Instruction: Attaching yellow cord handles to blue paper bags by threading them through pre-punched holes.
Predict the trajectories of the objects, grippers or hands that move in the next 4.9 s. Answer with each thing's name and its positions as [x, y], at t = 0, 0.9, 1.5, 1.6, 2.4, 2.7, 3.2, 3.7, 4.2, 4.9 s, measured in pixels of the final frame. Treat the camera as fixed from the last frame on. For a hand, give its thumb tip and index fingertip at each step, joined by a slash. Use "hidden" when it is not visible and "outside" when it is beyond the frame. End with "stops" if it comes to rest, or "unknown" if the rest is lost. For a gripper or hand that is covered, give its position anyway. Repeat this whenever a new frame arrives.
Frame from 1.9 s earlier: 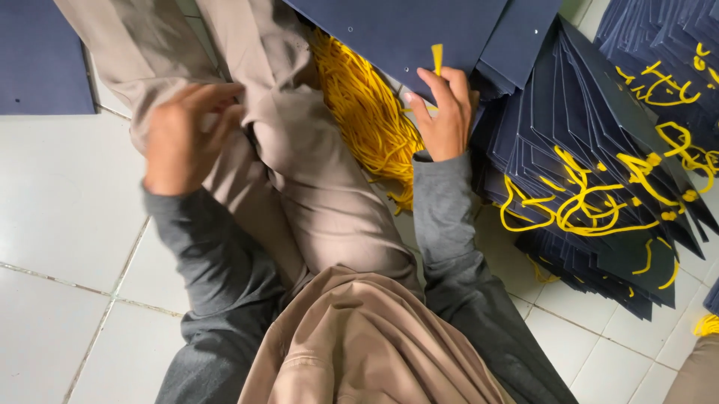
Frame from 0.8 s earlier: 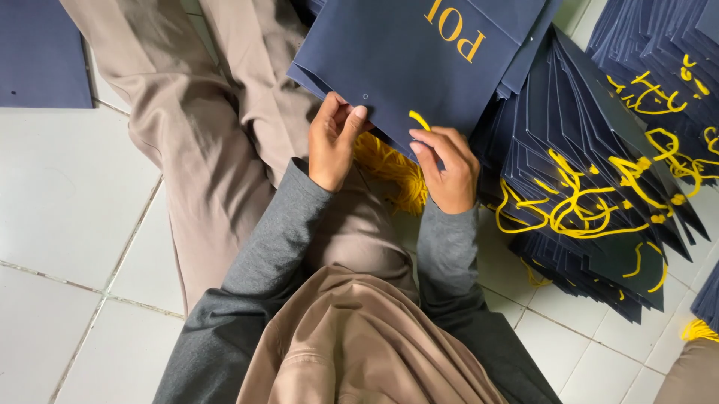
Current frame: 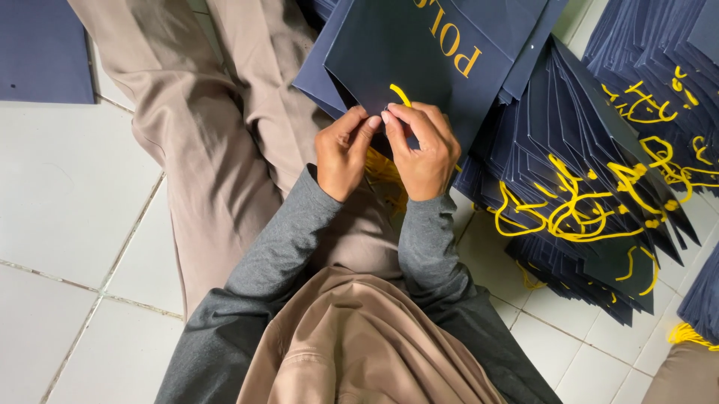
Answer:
yellow cord handle: [402, 97] [427, 91] [386, 103] [386, 103] [398, 108] [400, 108] [412, 109] [402, 91] [413, 115] [414, 78]
left hand: [376, 118]/[382, 113] [371, 111]/[371, 99] [376, 114]/[374, 100] [376, 115]/[375, 101] [376, 117]/[376, 100] [375, 117]/[377, 102] [371, 108]/[378, 101] [358, 165]/[363, 164] [400, 134]/[403, 134] [399, 125]/[397, 121]
right hand: [386, 112]/[389, 107] [421, 108]/[434, 87] [396, 104]/[389, 97] [396, 103]/[389, 96] [388, 100]/[381, 95] [388, 103]/[384, 98] [386, 102]/[387, 94] [396, 118]/[417, 83] [443, 140]/[444, 109] [440, 132]/[440, 122]

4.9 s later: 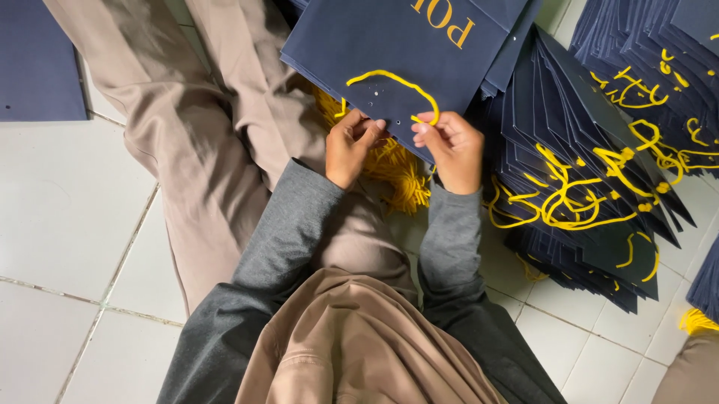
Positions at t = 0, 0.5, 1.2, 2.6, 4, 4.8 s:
yellow cord handle: [391, 75] [385, 68] [381, 95] [385, 82] [370, 69] [359, 65]
left hand: [381, 123]/[379, 119] [373, 116]/[375, 111] [377, 118]/[377, 115] [381, 122]/[379, 108] [368, 132]/[368, 133] [357, 121]/[353, 98]
right hand: [420, 127]/[421, 117] [404, 124]/[402, 114] [402, 120]/[394, 116] [392, 119]/[395, 111] [386, 140]/[383, 134] [372, 110]/[382, 103]

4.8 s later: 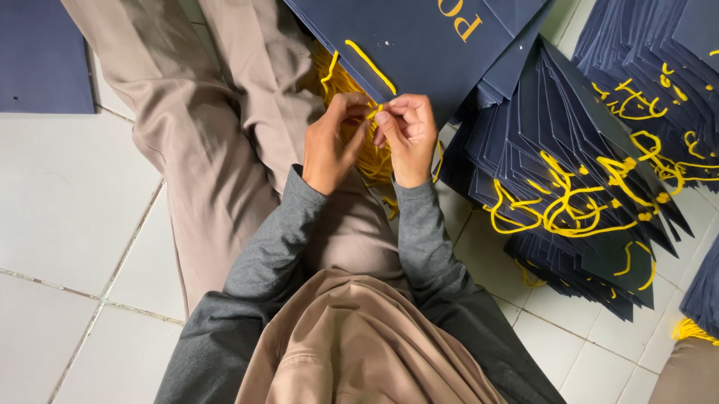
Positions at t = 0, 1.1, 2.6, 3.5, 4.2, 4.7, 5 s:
yellow cord handle: [372, 67] [368, 70] [383, 70] [395, 78] [399, 78] [388, 69] [398, 83]
left hand: [368, 122]/[365, 100] [375, 118]/[371, 114] [378, 123]/[374, 116] [369, 121]/[370, 114] [356, 114]/[356, 107] [355, 106]/[353, 105] [346, 108]/[348, 105]
right hand: [383, 112]/[393, 105] [385, 113]/[383, 110] [392, 115]/[389, 112] [421, 125]/[412, 119] [369, 121]/[371, 122] [364, 89]/[368, 85] [352, 102]/[354, 93]

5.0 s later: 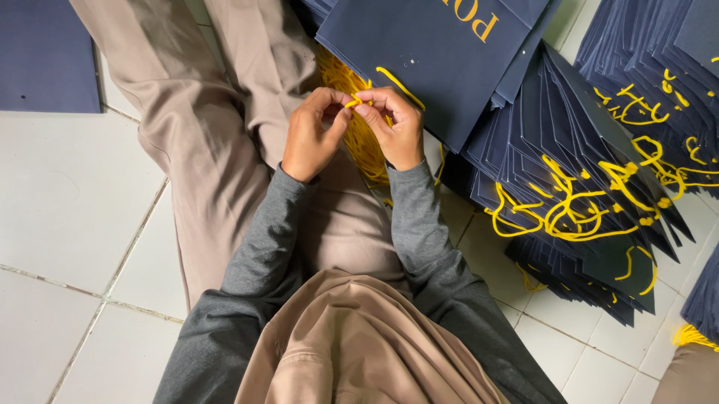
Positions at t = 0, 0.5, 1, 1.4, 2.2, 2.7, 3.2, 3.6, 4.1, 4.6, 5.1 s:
navy POLO paper bag: [434, 54] [434, 54] [434, 54] [434, 54] [434, 54] [434, 54] [432, 53] [428, 60] [422, 60] [438, 41] [603, 71]
yellow cord handle: [399, 85] [401, 90] [388, 80] [392, 80] [392, 91] [391, 91] [446, 66] [426, 49] [453, 60] [441, 70] hidden
left hand: [347, 110]/[350, 107] [351, 102]/[351, 105] [349, 101]/[347, 101] [343, 97]/[344, 103] [351, 117]/[349, 113] [385, 132]/[370, 84] [370, 118]/[354, 87] [381, 126]/[382, 107] [378, 116]/[373, 113] [402, 136]/[412, 134] [411, 118]/[411, 82]
right hand: [354, 104]/[355, 95] [365, 103]/[363, 101] [365, 107]/[371, 94] [374, 105]/[361, 103] [384, 102]/[383, 103] [402, 105]/[399, 103] [453, 100]/[458, 76] [417, 119]/[425, 78] [455, 89]/[457, 76] [343, 80]/[350, 14] [568, 114]/[653, 106]

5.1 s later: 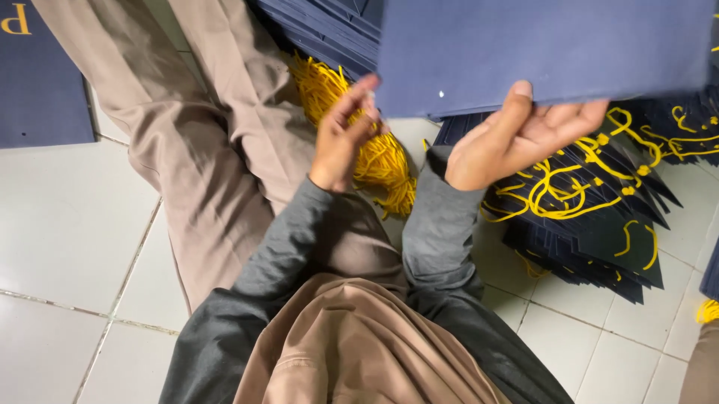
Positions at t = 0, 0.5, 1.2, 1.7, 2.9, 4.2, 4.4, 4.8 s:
navy POLO paper bag: [539, 47] [391, 57] [391, 57] [391, 57] [370, 55] [351, 54] [347, 52] [345, 51]
yellow cord handle: hidden hidden [353, 125] [315, 137] [358, 102] [353, 110] [359, 115] [371, 118]
left hand: [378, 113]/[375, 79] [276, 82]/[259, 58] [308, 106]/[315, 102] [306, 140]/[308, 134] [327, 117]/[329, 102] [333, 118]/[324, 92] [326, 115]/[327, 95] [323, 111]/[322, 100]
right hand: [524, 94]/[602, 78] [381, 142]/[381, 132] [397, 157]/[396, 153] [387, 159]/[387, 142] [366, 103]/[366, 94] [332, 103]/[332, 101] [332, 108]/[321, 91] [333, 102]/[335, 95]

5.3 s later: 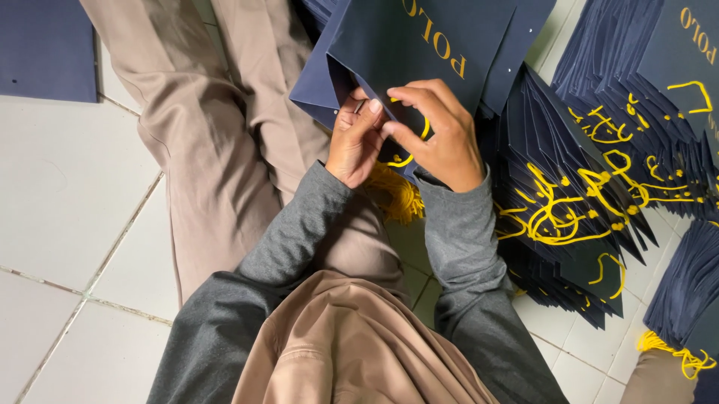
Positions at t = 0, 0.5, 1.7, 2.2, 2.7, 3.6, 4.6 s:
yellow cord handle: [427, 123] [432, 119] [425, 119] [439, 110] [435, 106] [446, 109] [452, 108]
left hand: [375, 106]/[370, 97] [379, 106]/[380, 91] [385, 107]/[385, 78] [390, 106]/[391, 91] [394, 111]/[392, 95] [406, 113]/[403, 96] [416, 123]/[414, 106]
right hand: [388, 119]/[391, 90] [404, 110]/[407, 92] [399, 109]/[415, 107] [406, 102]/[410, 99] [407, 116]/[409, 127] [411, 113]/[415, 109] [425, 108]/[429, 104]

